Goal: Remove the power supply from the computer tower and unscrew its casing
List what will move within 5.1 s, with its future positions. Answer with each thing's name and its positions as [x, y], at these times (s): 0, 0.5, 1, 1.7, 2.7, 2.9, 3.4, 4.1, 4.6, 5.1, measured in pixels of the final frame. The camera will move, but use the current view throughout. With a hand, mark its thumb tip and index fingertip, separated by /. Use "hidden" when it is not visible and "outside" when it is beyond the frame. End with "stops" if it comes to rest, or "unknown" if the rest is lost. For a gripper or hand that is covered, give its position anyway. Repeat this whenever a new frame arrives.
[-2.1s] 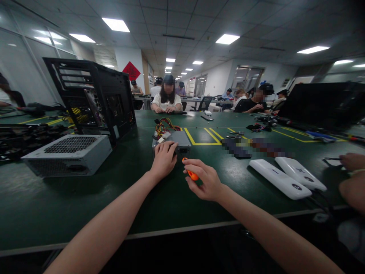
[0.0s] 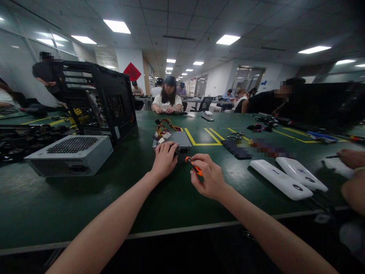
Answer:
orange and black screwdriver: [195, 167] [190, 170] [190, 175] [190, 180] [188, 181] [185, 181] [186, 181] [185, 182] [184, 182] [182, 183]
right hand: [193, 171]/[191, 165] [190, 176]/[187, 171] [188, 185]/[183, 177] [185, 191]/[184, 181] [184, 199]/[183, 180] [183, 197]/[180, 181] [183, 197]/[180, 183] [183, 199]/[180, 181] [182, 201]/[177, 182] [181, 203]/[176, 184]

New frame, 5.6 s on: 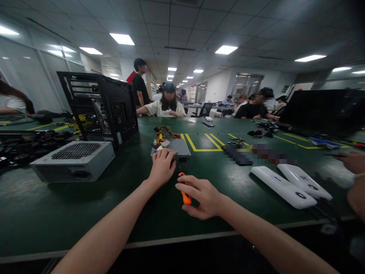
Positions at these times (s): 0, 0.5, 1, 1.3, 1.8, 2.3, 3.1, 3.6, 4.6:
orange and black screwdriver: [184, 190] [189, 181] [199, 171] [196, 174] [192, 178] [192, 177] [192, 174] [191, 176] [192, 181]
left hand: [174, 161]/[177, 154] [175, 161]/[178, 154] [175, 161]/[177, 154] [175, 161]/[177, 154] [175, 161]/[177, 154] [176, 162]/[178, 154] [179, 163]/[182, 159] [179, 164]/[182, 162] [175, 163]/[179, 154]
right hand: [183, 210]/[178, 189] [189, 196]/[184, 181] [196, 175]/[198, 168] [192, 176]/[192, 173] [190, 179]/[187, 177] [191, 179]/[189, 177] [192, 183]/[186, 177] [189, 181]/[187, 173] [186, 184]/[188, 182]

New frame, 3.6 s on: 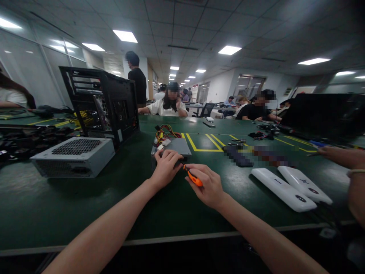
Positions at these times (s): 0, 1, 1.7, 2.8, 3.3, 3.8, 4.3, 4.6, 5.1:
orange and black screwdriver: [192, 176] [192, 180] [182, 188] [188, 188] [189, 182] [190, 181] [185, 184] [188, 184] [190, 182]
left hand: [180, 163]/[183, 161] [176, 162]/[179, 153] stops
right hand: [189, 180]/[188, 173] [187, 184]/[189, 181] [182, 205]/[177, 189] [183, 204]/[183, 187] [188, 197]/[182, 181] [189, 196]/[183, 179] [185, 201]/[180, 182] [186, 200]/[184, 181] [187, 196]/[187, 179]

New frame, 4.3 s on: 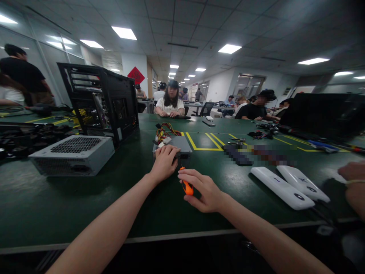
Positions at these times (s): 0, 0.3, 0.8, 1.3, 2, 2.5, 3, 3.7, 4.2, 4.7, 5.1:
orange and black screwdriver: [186, 182] [189, 182] [191, 180] [189, 180] [190, 180] [193, 178] [195, 174] [189, 182] stops
right hand: [185, 199]/[181, 180] [186, 198]/[185, 180] [187, 194]/[188, 177] [187, 194]/[186, 178] [186, 194]/[187, 178] [189, 192]/[191, 175] [194, 185]/[193, 171] [185, 198]/[182, 181] [185, 199]/[183, 180] [185, 200]/[186, 181] [183, 202]/[183, 182]

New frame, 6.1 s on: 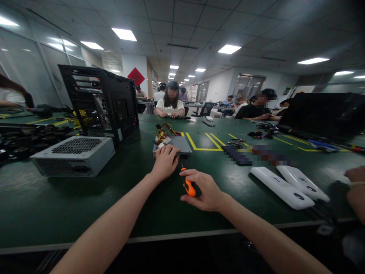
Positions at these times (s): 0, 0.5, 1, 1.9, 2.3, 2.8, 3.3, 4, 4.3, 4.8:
orange and black screwdriver: [188, 183] [192, 181] [193, 180] [192, 178] [190, 179] [191, 179] stops
right hand: [183, 201]/[184, 183] [187, 195]/[188, 178] [188, 194]/[189, 177] [190, 192]/[185, 178] [189, 193]/[183, 176] [190, 192]/[185, 177] [191, 190]/[189, 175] [190, 193]/[185, 175] [190, 190]/[192, 174] [190, 192]/[190, 175]

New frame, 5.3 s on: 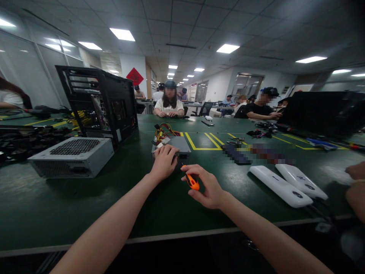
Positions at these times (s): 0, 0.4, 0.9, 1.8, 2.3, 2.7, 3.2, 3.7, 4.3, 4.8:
right hand: [189, 193]/[186, 175] [190, 191]/[188, 174] [188, 194]/[185, 176] [189, 194]/[185, 175] [188, 196]/[184, 176] [187, 196]/[183, 177] [187, 186]/[185, 178] [189, 182]/[182, 180] [188, 183]/[180, 181] [187, 183]/[180, 175]

